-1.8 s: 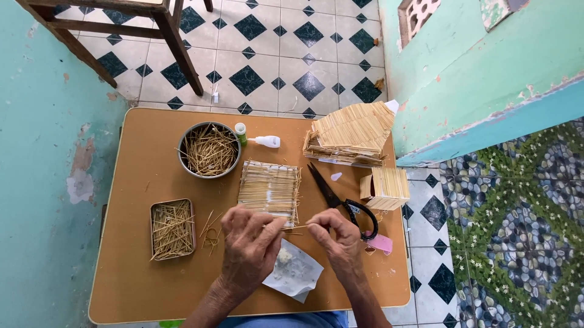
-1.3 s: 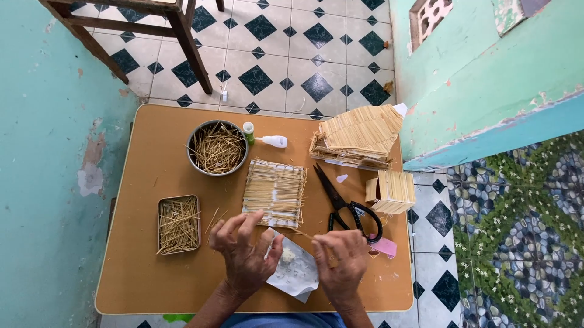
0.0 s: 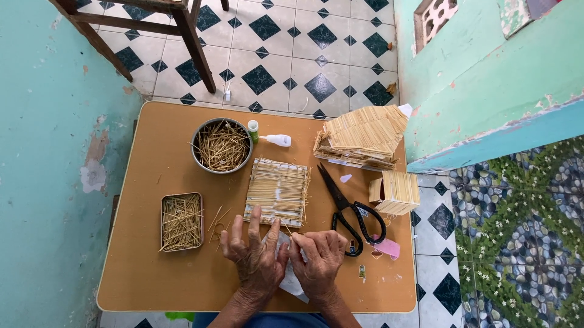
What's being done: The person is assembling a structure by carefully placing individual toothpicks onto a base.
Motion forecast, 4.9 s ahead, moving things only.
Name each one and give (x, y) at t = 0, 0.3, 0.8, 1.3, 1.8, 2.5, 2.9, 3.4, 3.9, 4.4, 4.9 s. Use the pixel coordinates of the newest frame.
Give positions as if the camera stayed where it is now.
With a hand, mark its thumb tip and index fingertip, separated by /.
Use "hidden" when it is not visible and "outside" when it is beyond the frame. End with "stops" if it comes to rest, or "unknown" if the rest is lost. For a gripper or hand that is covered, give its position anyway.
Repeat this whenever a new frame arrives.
single toothpick: (289, 231) (293, 231) (307, 233) (305, 229) (300, 231) (318, 243) (313, 265) (323, 247) (315, 224) (306, 219) (304, 216)
left hand: (286, 240)/(278, 220) (285, 239)/(278, 221) (289, 248)/(285, 235) (292, 236)/(290, 216) (292, 234)/(292, 216) (289, 245)/(289, 228) (303, 268)/(304, 260) (289, 256)/(289, 243) (286, 254)/(286, 234) (290, 256)/(288, 229) (284, 254)/(278, 227)
right hand: (292, 236)/(294, 237) (295, 235)/(297, 236) (312, 240)/(313, 242) (310, 234)/(311, 237) (300, 234)/(303, 236) (333, 251)/(332, 253) (320, 263)/(320, 266) (328, 249)/(331, 249) (327, 227)/(327, 224) (316, 218)/(316, 217) (314, 213)/(314, 214)

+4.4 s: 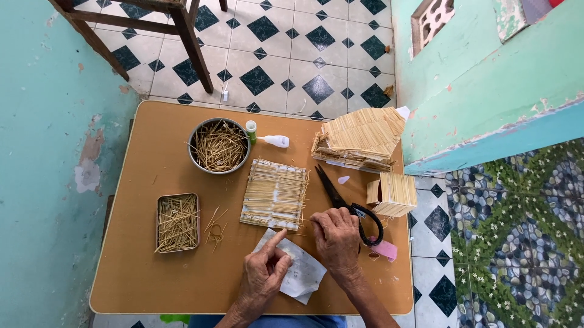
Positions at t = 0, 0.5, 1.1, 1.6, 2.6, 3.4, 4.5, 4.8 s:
single toothpick: (304, 220) (302, 217) (300, 212) (298, 209) (295, 212) (294, 221) (291, 226) (290, 226)
left hand: (288, 257)/(286, 230) (282, 255)/(276, 227) (282, 253)/(275, 226) (281, 251)/(273, 222) (282, 249)/(270, 220) (282, 252)/(269, 222) (276, 256)/(266, 230) (282, 260)/(280, 234)
right hand: (313, 219)/(314, 218) (312, 214)/(312, 215) (313, 209)/(308, 211) (311, 206)/(306, 209) (300, 214)/(303, 213) (291, 235)/(302, 220) (296, 227)/(297, 224) (295, 226)/(297, 222)

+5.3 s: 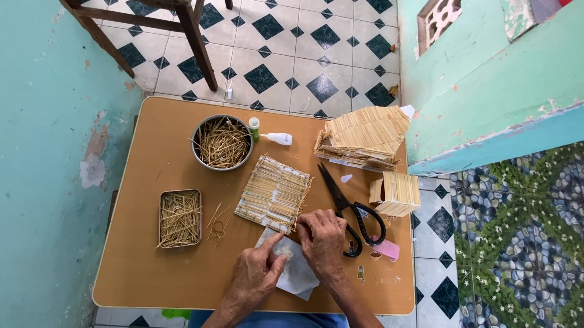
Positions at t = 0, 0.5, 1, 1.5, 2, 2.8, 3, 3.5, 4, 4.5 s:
single toothpick: (293, 223) (301, 223) (319, 267) (300, 252) (288, 234) (288, 227) (287, 226) (285, 225) (285, 226) (292, 235)
left hand: (284, 257)/(283, 230) (273, 255)/(273, 238) (306, 264)/(310, 255) (298, 249)/(299, 246) (288, 239)/(289, 230) (284, 227)/(284, 232) (282, 228)/(283, 232) (282, 230)/(283, 228) (283, 228)/(283, 228) (288, 233)/(284, 228)
right hand: (297, 224)/(299, 221) (309, 222)/(311, 221) (332, 267)/(331, 267) (309, 247)/(306, 251) (294, 238)/(291, 240) (293, 232)/(292, 235) (291, 229)/(291, 234) (288, 226)/(288, 232) (288, 225)/(288, 228) (298, 241)/(302, 241)

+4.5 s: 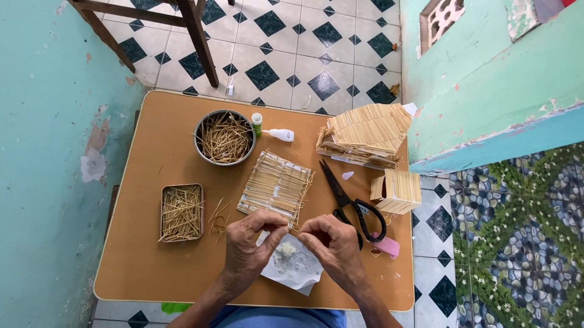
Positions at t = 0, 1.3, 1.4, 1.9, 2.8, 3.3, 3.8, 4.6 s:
single toothpick: (293, 230) (303, 228) (303, 228) (299, 225) (297, 221) stops
left hand: (288, 227)/(285, 223) (264, 232)/(265, 232) (263, 232)/(264, 231) (263, 233)/(266, 229) (262, 228)/(262, 223) (281, 218)/(278, 215) (276, 214)/(281, 212) (271, 204)/(270, 208)
right hand: (299, 236)/(302, 236) (310, 232)/(310, 230) (311, 233)/(311, 231) (307, 230)/(306, 227) (308, 224)/(306, 223) (303, 223)/(303, 221) (302, 223)/(301, 222) (307, 219)/(305, 216)

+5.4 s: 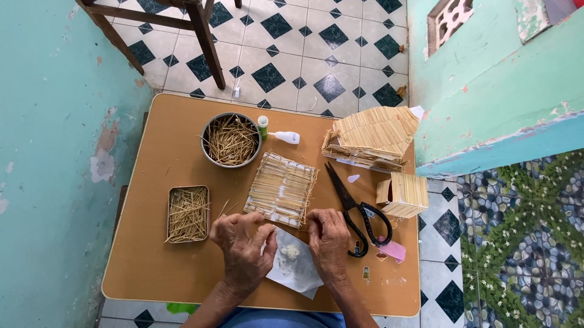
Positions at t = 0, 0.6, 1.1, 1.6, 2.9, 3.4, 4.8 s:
left hand: (272, 230)/(271, 230) (290, 240)/(283, 216) (288, 242)/(283, 218) (283, 240)/(273, 213) (275, 217)/(272, 219) (272, 217)/(269, 217) (286, 220)/(290, 219)
right hand: (312, 219)/(309, 218) (310, 216)/(307, 215) (312, 213)/(308, 215) (309, 213)/(307, 213) (308, 227)/(307, 222) (304, 227)/(311, 211) (304, 225)/(318, 208)

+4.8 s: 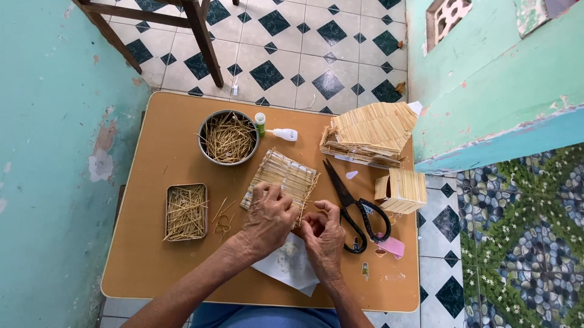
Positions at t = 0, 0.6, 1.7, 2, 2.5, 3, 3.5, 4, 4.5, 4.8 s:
right hand: (303, 222)/(316, 205) (295, 230)/(307, 217) (300, 226)/(301, 225) (301, 226)/(301, 225) (291, 225)/(298, 225) (289, 227)/(297, 226) (301, 219)/(298, 227) (298, 214)/(296, 220) stops

